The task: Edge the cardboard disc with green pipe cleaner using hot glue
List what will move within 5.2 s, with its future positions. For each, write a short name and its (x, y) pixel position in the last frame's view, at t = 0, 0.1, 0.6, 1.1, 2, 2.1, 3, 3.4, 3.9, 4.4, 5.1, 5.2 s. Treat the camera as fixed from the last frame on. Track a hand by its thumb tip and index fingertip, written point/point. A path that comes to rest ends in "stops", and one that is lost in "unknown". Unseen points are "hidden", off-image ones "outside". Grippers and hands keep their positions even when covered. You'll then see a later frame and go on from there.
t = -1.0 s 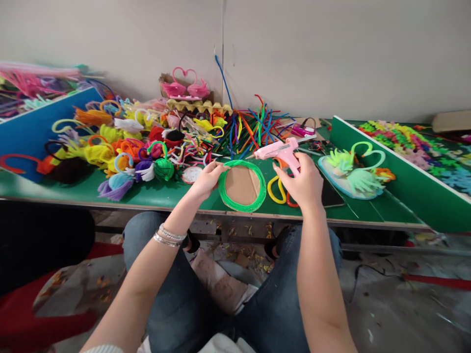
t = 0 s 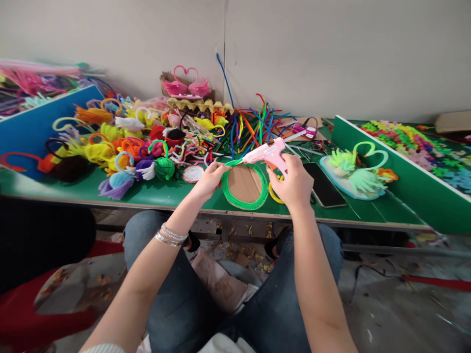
cardboard disc with green pipe cleaner rim: (245, 185) (245, 185) (244, 184) (244, 183) (241, 184) (241, 185) (244, 195) stops
pink hot glue gun: (269, 155) (269, 155) (271, 154) (274, 154) (302, 147) (299, 154) (281, 167) stops
left hand: (229, 167)/(226, 169) (229, 167)/(226, 169) (229, 166)/(225, 168) (228, 165)/(225, 167) (226, 164)/(223, 166) (228, 166)/(225, 167) (242, 176)/(235, 175) (244, 180)/(237, 176) stops
right hand: (270, 169)/(278, 158) (270, 169)/(278, 159) (273, 167)/(278, 157) (278, 168)/(282, 157) (292, 159)/(309, 152) (290, 162)/(305, 160) (262, 173)/(266, 166) (256, 180)/(263, 181) (258, 182)/(265, 183) (258, 184)/(264, 185) stops

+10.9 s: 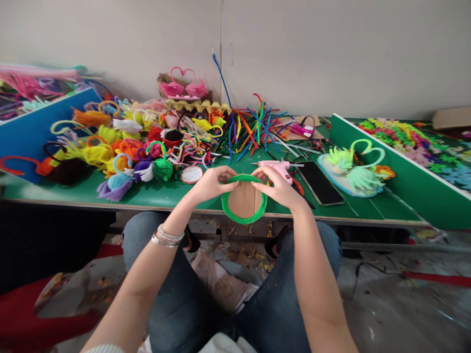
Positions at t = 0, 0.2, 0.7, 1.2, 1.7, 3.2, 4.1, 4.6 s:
cardboard disc with green pipe cleaner rim: (244, 200) (244, 200) (245, 182) (255, 175) (245, 178) (234, 194) stops
left hand: (238, 184)/(237, 180) (239, 185)/(238, 180) (228, 165)/(224, 165) (237, 179)/(234, 172) (238, 178)/(234, 167) (239, 178)/(236, 165) (243, 172)/(246, 182) (246, 171)/(244, 182)
right hand: (253, 183)/(252, 180) (252, 183)/(253, 180) (267, 164)/(258, 165) (267, 164)/(265, 160) (258, 168)/(256, 162) (248, 171)/(249, 183) (256, 172)/(254, 185) (249, 174)/(246, 180)

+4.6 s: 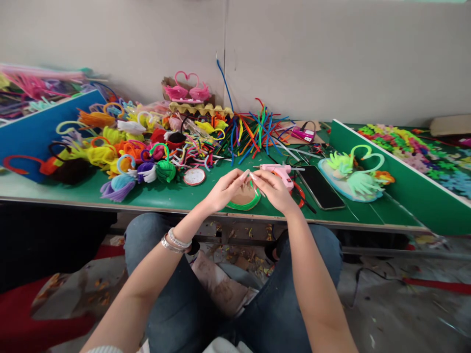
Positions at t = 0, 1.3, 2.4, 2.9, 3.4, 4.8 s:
cardboard disc with green pipe cleaner rim: (241, 196) (241, 196) (241, 196) (241, 196) (241, 196) (249, 190)
left hand: (249, 174)/(247, 185) (240, 170)/(236, 183) (236, 169)/(232, 181) (236, 168)/(233, 179) (234, 164)/(232, 170) (240, 190)/(242, 170)
right hand: (252, 177)/(249, 183) (244, 175)/(239, 182) (237, 177)/(233, 186) (237, 177)/(235, 183) (253, 169)/(251, 184) (246, 181)/(252, 172)

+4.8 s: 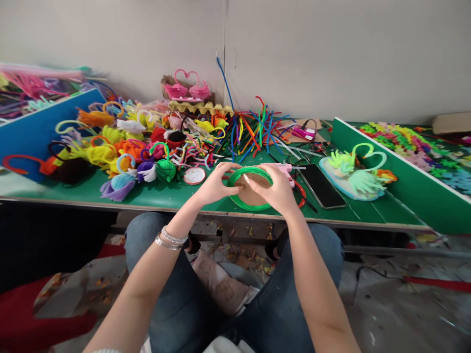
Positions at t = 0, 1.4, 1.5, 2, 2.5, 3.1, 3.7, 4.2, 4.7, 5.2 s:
left hand: (241, 189)/(242, 169) (244, 182)/(244, 166) (244, 181)/(244, 166) (241, 179)/(242, 167) (240, 176)/(242, 167) (240, 175)/(242, 167) (237, 175)/(246, 162) stops

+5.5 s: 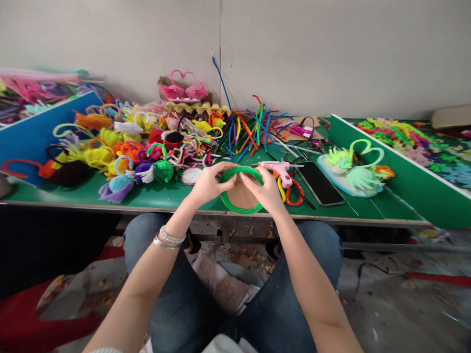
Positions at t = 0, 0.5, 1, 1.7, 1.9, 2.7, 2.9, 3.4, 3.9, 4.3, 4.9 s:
cardboard disc with green pipe cleaner rim: (243, 190) (245, 191) (246, 192) (247, 193) (246, 192) (241, 194) (240, 195) (236, 199) (234, 203) (235, 204) (243, 196)
left hand: (235, 178)/(238, 167) (232, 172)/(241, 167) (234, 181)/(241, 169) (236, 174)/(241, 159) (235, 167)/(238, 163) (235, 170)/(231, 177) (226, 160)/(225, 167) (237, 176)/(233, 176) (230, 175)/(232, 181) (227, 168)/(225, 174) (221, 166)/(213, 176)
right hand: (242, 175)/(243, 175) (243, 175)/(246, 174) (243, 175)/(248, 178) (247, 174)/(249, 175) (246, 173)/(248, 175) (238, 180)/(247, 185) (237, 181)/(247, 186) (232, 190)/(232, 182) (228, 192)/(229, 183) (228, 192)/(236, 193) (241, 180)/(249, 184)

